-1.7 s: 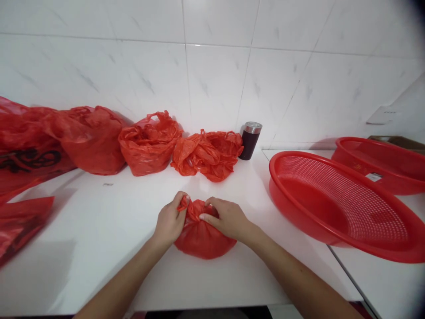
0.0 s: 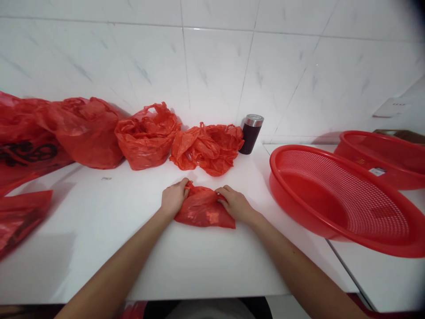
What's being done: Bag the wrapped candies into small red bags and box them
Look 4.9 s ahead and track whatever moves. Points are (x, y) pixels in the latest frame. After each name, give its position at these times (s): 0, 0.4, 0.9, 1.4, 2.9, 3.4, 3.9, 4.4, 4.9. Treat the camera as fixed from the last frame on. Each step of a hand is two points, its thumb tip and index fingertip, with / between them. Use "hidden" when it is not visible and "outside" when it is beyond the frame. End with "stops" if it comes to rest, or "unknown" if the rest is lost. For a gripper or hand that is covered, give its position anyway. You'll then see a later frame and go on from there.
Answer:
small red plastic bag: (203, 208) (205, 218) (203, 213) (198, 208) (207, 219) (133, 217) (59, 215) stops
small red plastic bag: hidden hidden hidden hidden hidden hidden (216, 162) (216, 162) (229, 175)
left hand: (187, 187)/(188, 187) (197, 190)/(200, 194) (195, 190)/(199, 187) (180, 182)/(180, 191) (187, 209)/(192, 209) unknown
right hand: (221, 199)/(214, 195) (215, 202)/(212, 198) (213, 201)/(213, 202) (213, 203)/(223, 201) (234, 166)/(231, 166) (230, 182)/(229, 180) (221, 188)/(220, 190) (204, 186)/(206, 178) (248, 170)/(244, 179)

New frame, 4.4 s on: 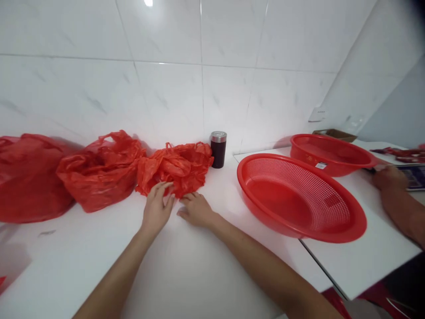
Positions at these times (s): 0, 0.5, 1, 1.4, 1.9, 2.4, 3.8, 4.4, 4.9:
small red plastic bag: (185, 183) (200, 197) (202, 196) (204, 186) (201, 191) (192, 204) (173, 213) (164, 255) (217, 232)
left hand: (173, 193)/(172, 182) (170, 198)/(172, 190) (184, 215)/(187, 213) (176, 202)/(176, 188) (181, 207)/(183, 198) (177, 202)/(174, 191) (123, 210)/(129, 211) (120, 246)/(121, 243) unknown
right hand: (178, 213)/(179, 203) (216, 189)/(215, 199) (208, 203)/(207, 203) (223, 189)/(224, 189) (219, 192)/(220, 192) (208, 202)/(207, 201) (221, 180)/(218, 179) (211, 255)/(189, 241) unknown

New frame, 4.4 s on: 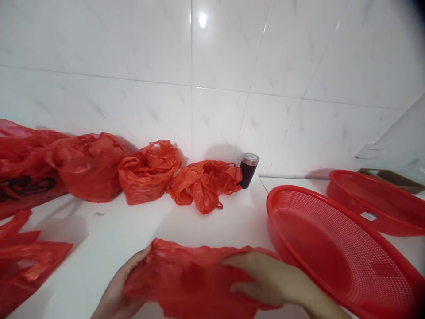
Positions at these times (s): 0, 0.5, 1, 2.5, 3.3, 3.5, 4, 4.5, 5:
small red plastic bag: (199, 279) (246, 274) (289, 269) (216, 275) (208, 277) (212, 274) (212, 275) stops
red plastic colander with white sticker: (379, 203) (379, 201) (379, 199) (308, 237) stops
red LOVE candy packet: hidden hidden hidden (262, 216) (214, 263) stops
handful of wrapped candies: hidden hidden hidden (301, 254) (301, 254) (301, 254) (291, 238) (280, 221) (208, 301)

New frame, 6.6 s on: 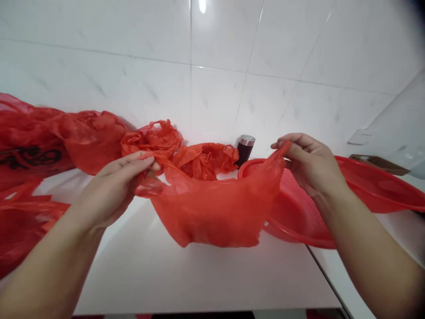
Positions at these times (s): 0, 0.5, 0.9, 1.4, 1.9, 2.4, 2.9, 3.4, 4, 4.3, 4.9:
small red plastic bag: (212, 209) (213, 196) (202, 216) (196, 220) (198, 207) (205, 223) (198, 222) (186, 240) (195, 225) (201, 231) (201, 225)
left hand: (152, 155)/(156, 168) (164, 142)/(175, 141) (218, 189)/(216, 170) (206, 166)/(212, 185) (210, 192)/(211, 196) (199, 196)/(207, 184) (163, 203)/(170, 205) (178, 200)/(179, 207) (172, 201)/(171, 212) (196, 223)/(199, 212) (197, 208)/(192, 211)
right hand: (275, 145)/(275, 145) (264, 135)/(263, 143) (207, 160)/(201, 158) (210, 169)/(211, 170) (220, 182)/(212, 172) (208, 194)/(202, 192) (232, 206)/(223, 209) (199, 233)/(198, 217) (218, 217)/(216, 220) (205, 231)/(205, 213) (212, 213)/(211, 216)

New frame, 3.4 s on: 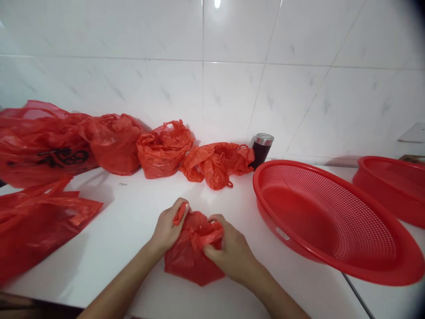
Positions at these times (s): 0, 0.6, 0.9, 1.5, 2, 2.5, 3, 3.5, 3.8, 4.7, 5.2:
small red plastic bag: (194, 250) (205, 233) (211, 241) (211, 234) (211, 237) (211, 237) (211, 237) (209, 238) (209, 237) (198, 237) (196, 233)
left hand: (187, 206)/(188, 213) (181, 205)/(180, 216) (206, 231)/(209, 219) (207, 214)/(202, 217) (207, 216)/(201, 221) (208, 218)/(199, 224) (207, 219)/(200, 225) (203, 218)/(199, 225) (204, 219)/(199, 227) (171, 230)/(170, 247) (178, 223)/(178, 209)
right hand: (209, 244)/(208, 225) (230, 226)/(227, 229) (214, 242)/(215, 220) (223, 221)/(222, 224) (226, 224)/(219, 221) (226, 225)/(219, 222) (220, 229)/(221, 216) (216, 229)/(217, 225) (216, 229)/(220, 233) (212, 203)/(207, 202) (216, 203)/(210, 201)

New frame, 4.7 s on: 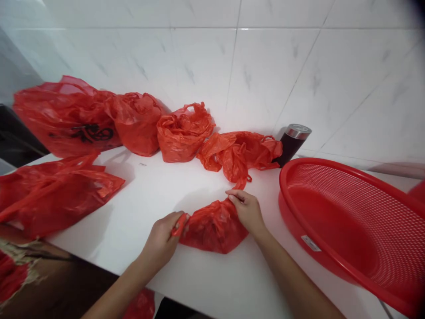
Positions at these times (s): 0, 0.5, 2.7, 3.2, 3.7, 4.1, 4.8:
small red plastic bag: (212, 228) (219, 226) hidden hidden (136, 192) stops
small red plastic bag: (234, 167) (234, 167) (234, 167) (234, 167) (225, 160) (226, 165) (214, 205)
red plastic colander: hidden hidden outside outside outside (378, 226) (378, 226)
red plastic colander with white sticker: (355, 230) (355, 230) outside outside outside stops
batch of wrapped candies: hidden hidden outside outside outside (365, 233) (365, 233)
left hand: (188, 217)/(185, 234) (196, 213)/(197, 198) (302, 221)/(279, 204) (336, 226)/(327, 198) (230, 178)/(229, 178) (229, 182)/(227, 176) (193, 206)/(189, 211)
right hand: (231, 196)/(225, 194) (236, 198)/(229, 194) outside unknown

